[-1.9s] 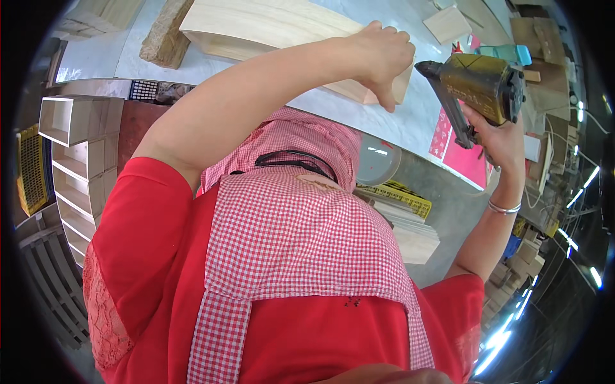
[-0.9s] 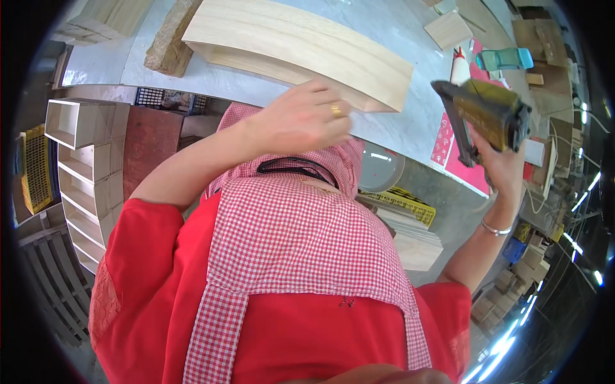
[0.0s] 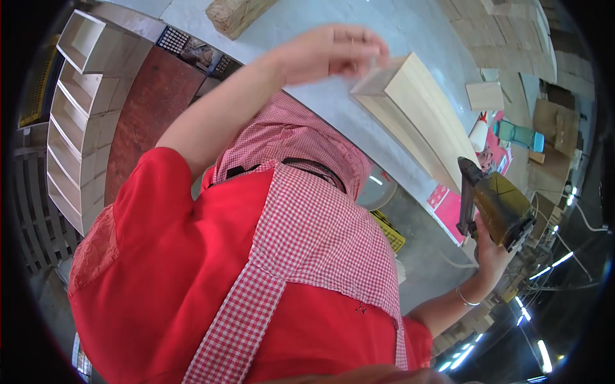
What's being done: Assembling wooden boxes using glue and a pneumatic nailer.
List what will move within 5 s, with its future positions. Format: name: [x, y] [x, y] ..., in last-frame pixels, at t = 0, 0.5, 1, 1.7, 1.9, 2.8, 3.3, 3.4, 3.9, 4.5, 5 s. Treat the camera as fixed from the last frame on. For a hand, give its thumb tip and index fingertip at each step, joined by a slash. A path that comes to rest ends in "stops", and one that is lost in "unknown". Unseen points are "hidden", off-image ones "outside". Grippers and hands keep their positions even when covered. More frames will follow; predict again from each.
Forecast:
pneumatic nail gun: [495, 204] [494, 150] [485, 119] [487, 118] [490, 119] [497, 94] [502, 98] [502, 98] [486, 84] [478, 78] [525, 151]
left hand: [381, 64]/[389, 71] [412, 60]/[406, 67] [415, 64]/[408, 68] [387, 109]/[415, 59] [389, 108]/[416, 61] [391, 111]/[417, 63] [389, 72]/[406, 38] [386, 73]/[399, 40] [387, 64]/[388, 57] [389, 65]/[388, 59] [371, 63]/[371, 55]
right hand: [476, 219]/[503, 204] [477, 170]/[502, 147] [471, 145]/[489, 122] [471, 143]/[485, 122] [473, 144]/[487, 121] [481, 116]/[491, 105] [486, 118]/[498, 100] [484, 119]/[498, 99] [468, 109]/[482, 86] [462, 103]/[474, 82] [511, 156]/[518, 156]

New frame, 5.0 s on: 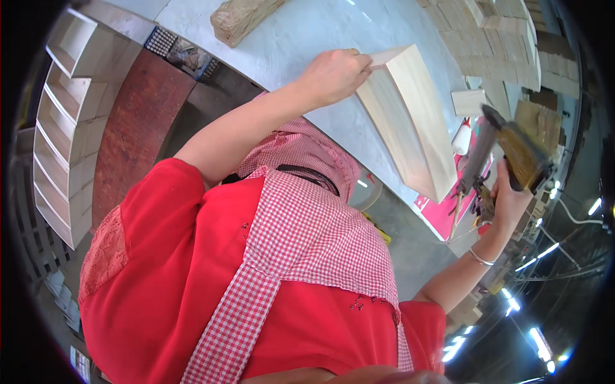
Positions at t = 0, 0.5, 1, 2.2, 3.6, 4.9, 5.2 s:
pneumatic nail gun: [509, 156] [449, 191] [445, 190] [443, 195] stops
rectangular wooden box frame: [408, 117] [388, 98] [381, 92] [414, 96] [386, 92] stops
white glue bottle with red nozzle: [462, 137] [462, 137] [462, 137] [462, 137] [392, 96] [415, 61] [430, 88]
left hand: [365, 73]/[365, 65] [333, 31]/[315, 29] [319, 17]/[305, 31] [309, 11]/[311, 22] [351, 134]/[376, 126] stops
right hand: [496, 161]/[503, 160] [438, 202]/[454, 196] [436, 184]/[442, 180] [460, 178]/[446, 161] [394, 102]/[419, 91] [404, 63]/[437, 58] unknown

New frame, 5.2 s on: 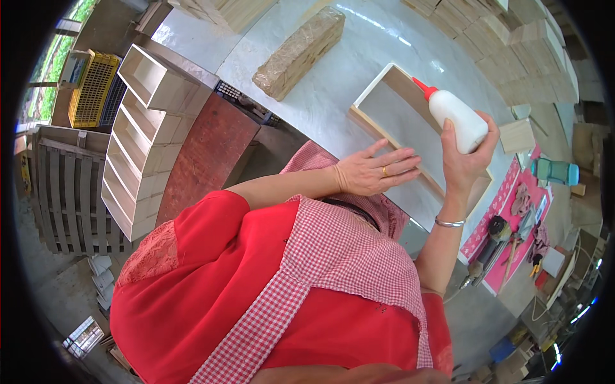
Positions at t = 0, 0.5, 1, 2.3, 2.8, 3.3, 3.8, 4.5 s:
white glue bottle with red nozzle: [459, 127] [483, 167] [500, 208] [477, 252] [411, 149] [435, 178] [460, 224] [476, 261]
left hand: [391, 178]/[416, 170] [390, 174]/[412, 167] [385, 174]/[406, 163] [386, 174]/[408, 162] [385, 183]/[404, 175] [385, 184]/[400, 178] [381, 183]/[399, 177] [376, 182]/[394, 174]

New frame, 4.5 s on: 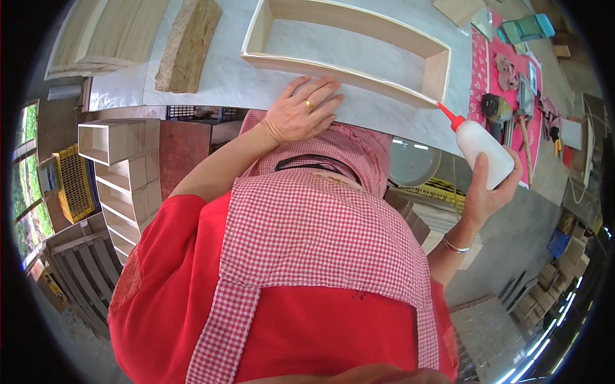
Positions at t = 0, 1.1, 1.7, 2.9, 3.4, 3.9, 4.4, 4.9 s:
white glue bottle with red nozzle: [481, 152] [490, 60] stops
thin wooden panel: hidden hidden [446, 248] [529, 147] [341, 38] [339, 40] [344, 42] [349, 46]
left hand: [329, 116]/[340, 98] [213, 122]/[203, 94] [224, 90]/[224, 75] [235, 105]/[229, 106] [258, 63]/[248, 49] [254, 58]/[246, 49] [251, 60]/[243, 52] [244, 61]/[237, 52]
right hand: [482, 153]/[504, 148] [482, 54]/[493, 66] [453, 233]/[452, 255] [507, 181]/[536, 173] [393, 76]/outside [384, 73]/[362, 6] unknown

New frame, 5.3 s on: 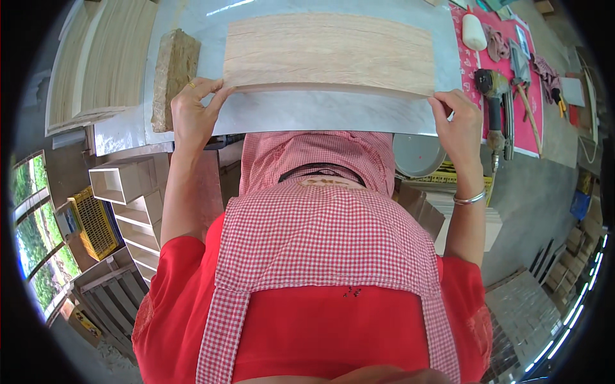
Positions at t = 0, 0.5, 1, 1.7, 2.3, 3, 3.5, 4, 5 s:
pneumatic nail gun: [495, 101] [495, 101] [501, 91] [493, 119] [487, 116] [457, 96] [460, 95] [391, 87] [370, 92]
rectangular wooden box frame: [329, 88] [329, 88] [329, 88] [330, 86] [325, 86] [311, 95] [304, 97] [277, 103] [265, 109]
thin wooden panel: [330, 51] [330, 54] [329, 49] [328, 49] [327, 48] [342, 53] [343, 53] [328, 50] [318, 54]
left hand: [228, 90]/[221, 82] [228, 90]/[216, 68] [401, 89]/[402, 48] [398, 85]/[401, 40] [399, 90]/[405, 39] [298, 91]/[282, 42] [301, 91]/[285, 41] [275, 94]/[269, 54] [271, 115]/[249, 64]
right hand: [432, 100]/[437, 100] [464, 104]/[474, 93] [496, 109]/[509, 100] [480, 141]/[491, 120] [474, 134]/[484, 120] [443, 115]/[454, 107] [442, 121]/[456, 99] [379, 116]/[396, 94] [360, 133]/[378, 94]

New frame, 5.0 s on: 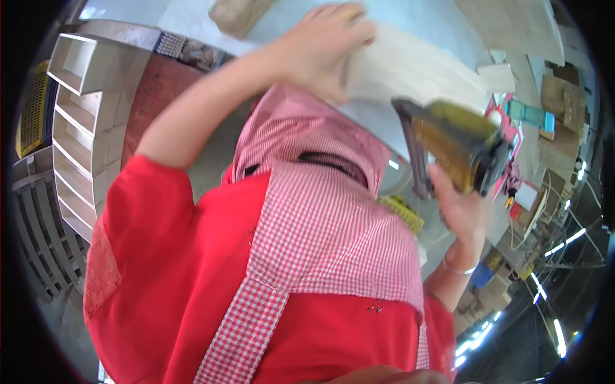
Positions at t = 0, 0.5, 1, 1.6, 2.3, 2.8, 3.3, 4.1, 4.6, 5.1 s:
pneumatic nail gun: [452, 144] [474, 184] [452, 184] [459, 175] [456, 174] [492, 188] [485, 189] [477, 179] [474, 186] [485, 179]
rectangular wooden box frame: [380, 96] [379, 61] [361, 65] [363, 78] [364, 77] [404, 107] [412, 115] [420, 126] [420, 128] [354, 72]
thin wooden panel: [408, 72] [415, 48] [402, 68] [405, 79] [405, 79] [428, 82] [434, 92] [441, 102] [439, 103] [424, 91]
left hand: [345, 91]/[364, 35] [392, 45]/[393, 26] outside outside outside [361, 84]/[374, 54] [394, 89]/[416, 57] [416, 105]/[434, 76] [412, 116]/[427, 81] [358, 105]/[390, 28]
right hand: [429, 166]/[449, 145] [458, 194]/[477, 181] [437, 198]/[454, 179] [441, 189]/[458, 170] [442, 190]/[459, 173] [479, 190]/[481, 193] [474, 193]/[473, 197] [460, 188]/[470, 177] [458, 190]/[462, 187] [460, 189]/[471, 184]

